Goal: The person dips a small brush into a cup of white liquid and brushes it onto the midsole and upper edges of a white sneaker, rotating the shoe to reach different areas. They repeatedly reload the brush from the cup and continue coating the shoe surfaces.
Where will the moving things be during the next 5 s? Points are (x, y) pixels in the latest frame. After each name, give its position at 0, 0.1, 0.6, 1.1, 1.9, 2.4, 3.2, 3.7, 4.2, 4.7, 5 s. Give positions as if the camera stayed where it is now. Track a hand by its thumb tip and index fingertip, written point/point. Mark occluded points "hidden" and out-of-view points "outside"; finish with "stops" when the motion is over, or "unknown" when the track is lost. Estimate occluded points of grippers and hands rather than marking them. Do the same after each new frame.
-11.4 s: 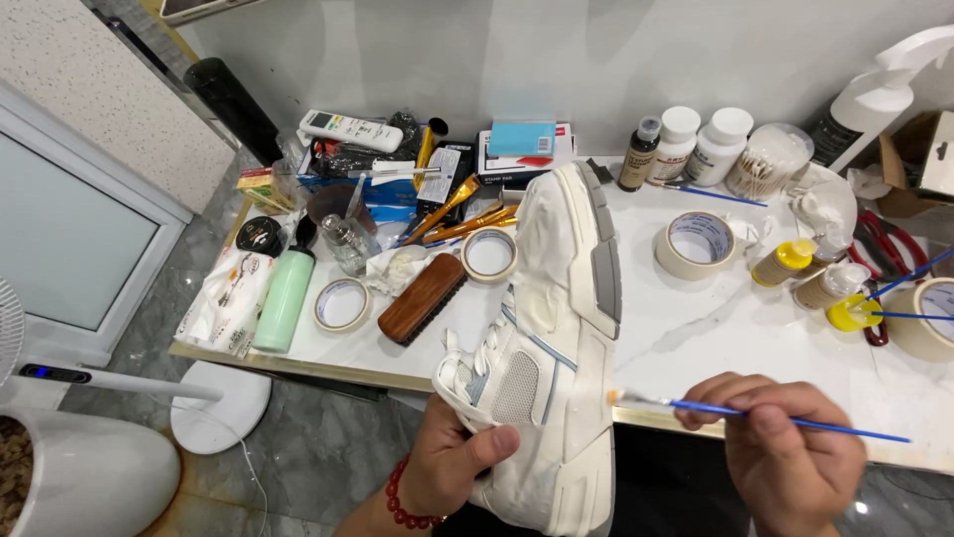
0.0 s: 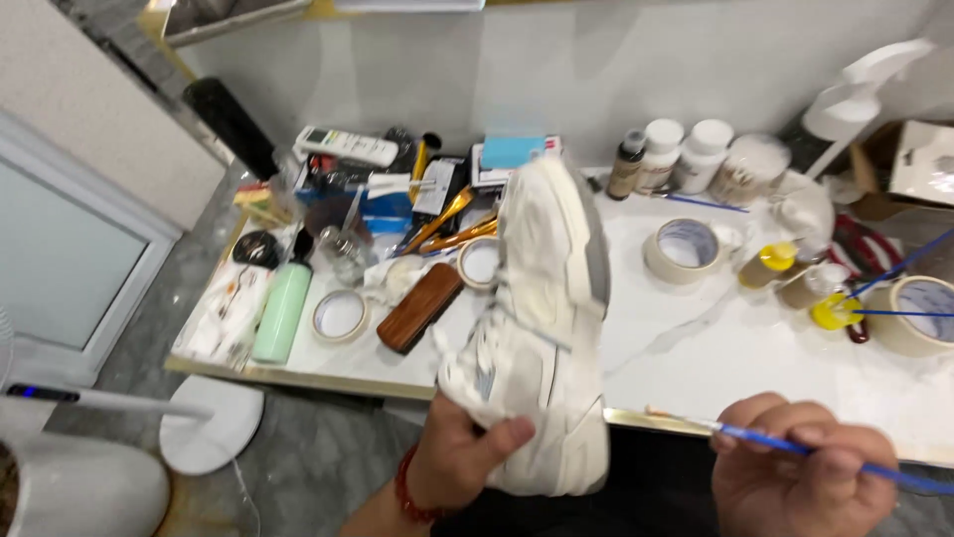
white sneaker: (540, 334) (547, 322) (539, 301) (543, 302) (526, 300) (534, 308) (546, 328) (549, 334) (549, 337) (548, 340) (549, 350)
small blue-handled paintbrush: (790, 446) (750, 465) (696, 461) (732, 432) (677, 459) (675, 425) (652, 448) (762, 400) (759, 400) (709, 408) (715, 401)
left hand: (523, 415)/(539, 374) (519, 404)/(536, 380) (521, 372)/(539, 367) (524, 386)/(538, 364) (512, 386)/(524, 371) (515, 401)/(528, 373) (519, 412)/(533, 378) (517, 413)/(534, 373) (511, 408)/(532, 377) (517, 411)/(535, 379) (518, 427)/(536, 389)
right hand: (850, 463)/(803, 442) (796, 482)/(762, 449) (723, 464)/(696, 447) (741, 415)/(715, 419) (689, 476)/(691, 453) (702, 448)/(699, 416) (665, 468)/(669, 431) (721, 385)/(721, 372) (717, 383)/(720, 368) (673, 407)/(692, 376) (684, 416)/(701, 378)

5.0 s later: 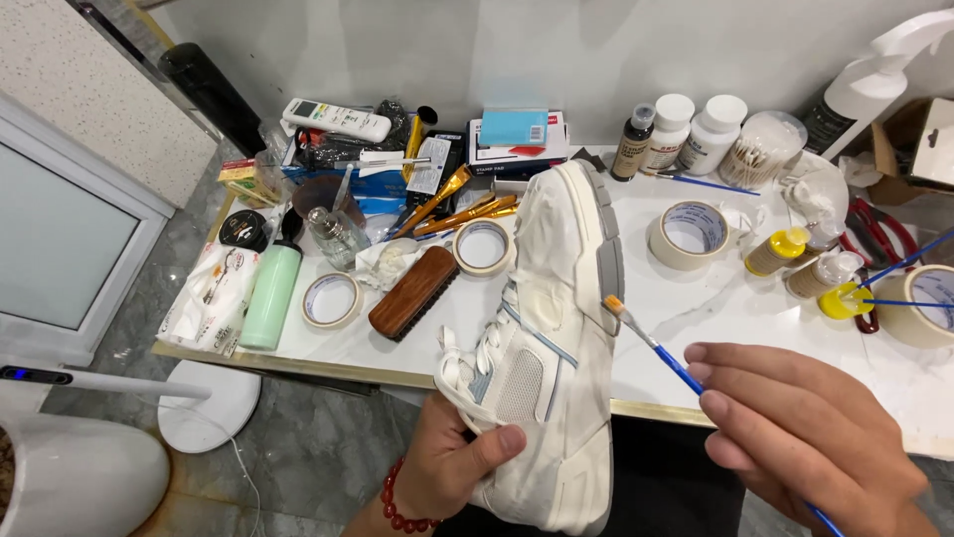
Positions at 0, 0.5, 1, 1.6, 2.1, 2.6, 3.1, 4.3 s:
white sneaker: (546, 352) (546, 366) (541, 362) (493, 319) (484, 314) (494, 273) (466, 172) (445, 191)
small blue-handled paintbrush: (723, 413) (707, 422) (721, 429) (754, 268) (616, 193) (610, 209) (607, 215) (606, 247)
left hand: (513, 435)/(532, 393) (513, 458)/(533, 408) (506, 451)/(525, 403) (505, 398)/(511, 391) (503, 382)/(497, 364) (515, 338)/(510, 324) (542, 246)/(531, 221) (539, 235)/(514, 200)
right hand: (690, 427)/(707, 389) (686, 437)/(694, 395) (709, 438)/(710, 406) (736, 257)/(725, 268) (605, 188)/(617, 194) (600, 200)/(608, 208) (593, 212)/(600, 221) (603, 242)/(607, 248)

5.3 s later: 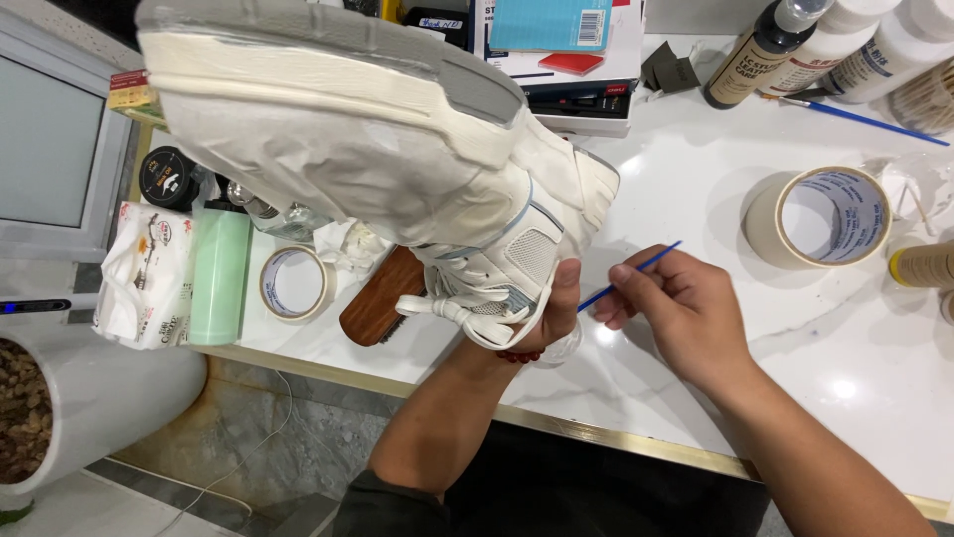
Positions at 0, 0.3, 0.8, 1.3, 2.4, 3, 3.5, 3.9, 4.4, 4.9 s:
white sneaker: (417, 167) (415, 166) (427, 165) (379, 172) outside outside outside outside outside outside
small blue-handled paintbrush: (623, 277) (613, 296) (606, 289) (682, 305) outside outside outside outside outside outside
small clear cup of white liquid: (558, 342) (551, 348) (540, 368) (528, 406) hidden hidden hidden hidden hidden hidden
left hand: (574, 258)/(569, 263) (573, 256)/(564, 259) (590, 262)/(575, 311) (491, 250)/(446, 213) outside outside outside outside outside outside
right hand: (620, 274)/(610, 285) (608, 292)/(603, 296) (593, 295)/(584, 309) (730, 253)/(707, 276) outside outside outside outside outside outside

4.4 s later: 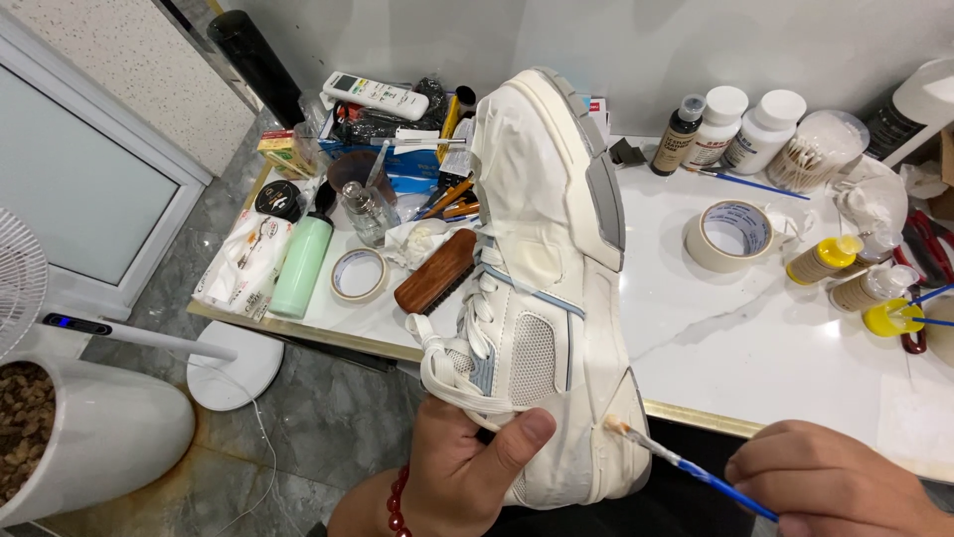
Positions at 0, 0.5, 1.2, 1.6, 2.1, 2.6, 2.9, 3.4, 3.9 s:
white sneaker: (549, 298) (554, 303) (563, 305) (563, 307) (563, 316) stops
small blue-handled paintbrush: (701, 474) (713, 486) (707, 473) (693, 496) (706, 480) (708, 481) (709, 492) (725, 468) (716, 503)
left hand: (540, 416)/(551, 379) (544, 422)/(547, 363) (553, 428)/(550, 367) (555, 432)/(552, 371) (553, 439)/(555, 377) (562, 446)/(555, 370) (566, 453)/(561, 377) (566, 456)/(564, 385) (568, 450)/(572, 390)
right hand: (763, 518)/(744, 491) (777, 518)/(772, 500) (762, 527)/(760, 513) (771, 528)/(759, 507) (779, 529)/(779, 507) outside/(780, 521) outside/(778, 511) (763, 534)/(779, 507) outside/(772, 530)

